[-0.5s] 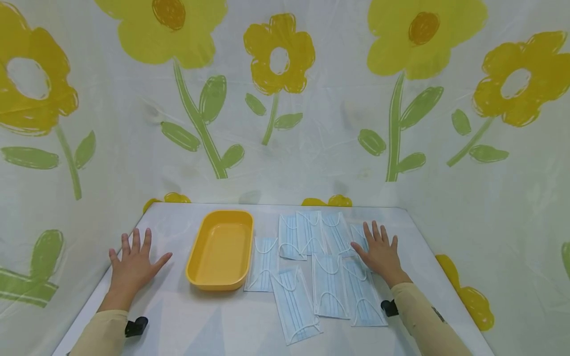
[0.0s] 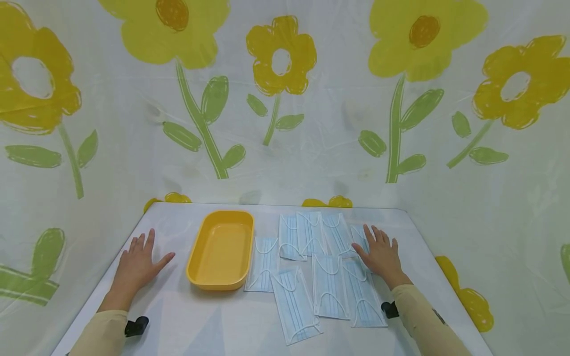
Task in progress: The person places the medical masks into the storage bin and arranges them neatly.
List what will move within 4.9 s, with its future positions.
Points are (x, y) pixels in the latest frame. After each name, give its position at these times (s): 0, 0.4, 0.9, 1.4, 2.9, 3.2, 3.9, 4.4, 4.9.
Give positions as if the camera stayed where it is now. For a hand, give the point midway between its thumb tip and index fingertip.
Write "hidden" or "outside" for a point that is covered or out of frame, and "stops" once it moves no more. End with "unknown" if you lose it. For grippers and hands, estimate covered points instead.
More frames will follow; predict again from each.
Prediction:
left hand: (158, 245) (162, 251) (170, 256) (179, 260) (189, 261) stops
right hand: (359, 238) (362, 241) (365, 245) (370, 247) (382, 251) stops

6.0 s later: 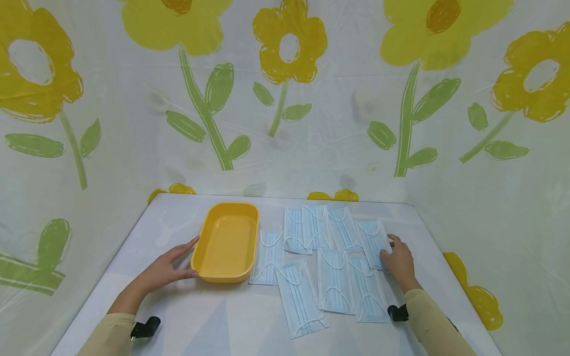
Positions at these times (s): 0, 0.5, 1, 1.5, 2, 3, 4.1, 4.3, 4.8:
light blue medical mask: (375, 243) (375, 243) (375, 243) (378, 243) (378, 240) (375, 238) (366, 237) (361, 236) (357, 237)
right hand: (387, 245) (385, 247) (387, 247) (390, 246) (392, 244) (389, 241) (378, 239) (374, 238) (369, 239)

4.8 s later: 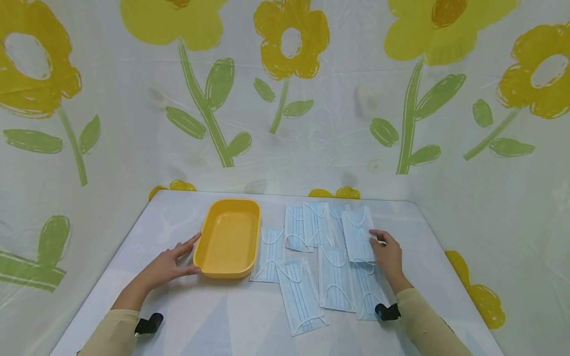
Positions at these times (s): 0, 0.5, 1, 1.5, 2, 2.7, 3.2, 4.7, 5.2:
light blue medical mask: (358, 235) (351, 236) (345, 235) (338, 235) (332, 236) (326, 236) (321, 234) (303, 235) (296, 235)
right hand: (371, 237) (364, 236) (357, 235) (350, 236) (343, 236) (335, 235) (330, 232) (311, 234) (303, 232)

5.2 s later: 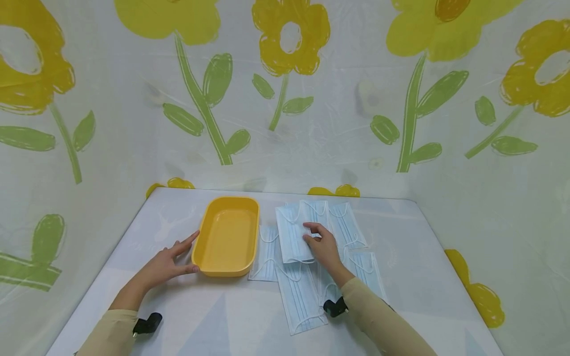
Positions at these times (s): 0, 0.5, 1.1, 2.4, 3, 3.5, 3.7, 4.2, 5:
light blue medical mask: (295, 233) (289, 234) (282, 231) (257, 233) (248, 231) (241, 231) (239, 230) (233, 228) (227, 233)
right hand: (302, 231) (296, 232) (290, 228) (265, 230) (255, 229) (248, 228) (246, 227) (239, 226) (228, 233)

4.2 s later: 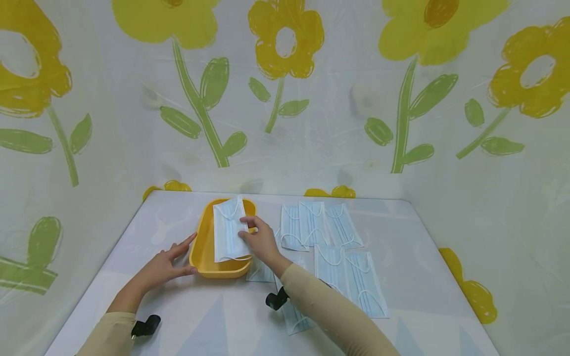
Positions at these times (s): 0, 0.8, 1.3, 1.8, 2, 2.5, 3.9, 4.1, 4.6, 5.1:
light blue medical mask: (231, 229) (224, 234) (224, 237) (221, 239) (222, 240) (222, 242) stops
right hand: (237, 227) (226, 234) (223, 237) (223, 239) (223, 239) (226, 238) (233, 237) (234, 236) (239, 237) (247, 238)

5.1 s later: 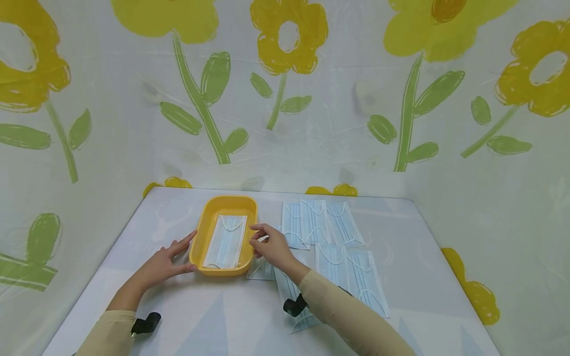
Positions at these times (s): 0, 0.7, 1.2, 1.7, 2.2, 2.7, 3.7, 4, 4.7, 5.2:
right hand: (248, 236) (259, 238) (263, 241) (267, 243) (272, 245) (277, 248) (291, 253) (294, 254) (299, 258) (303, 260)

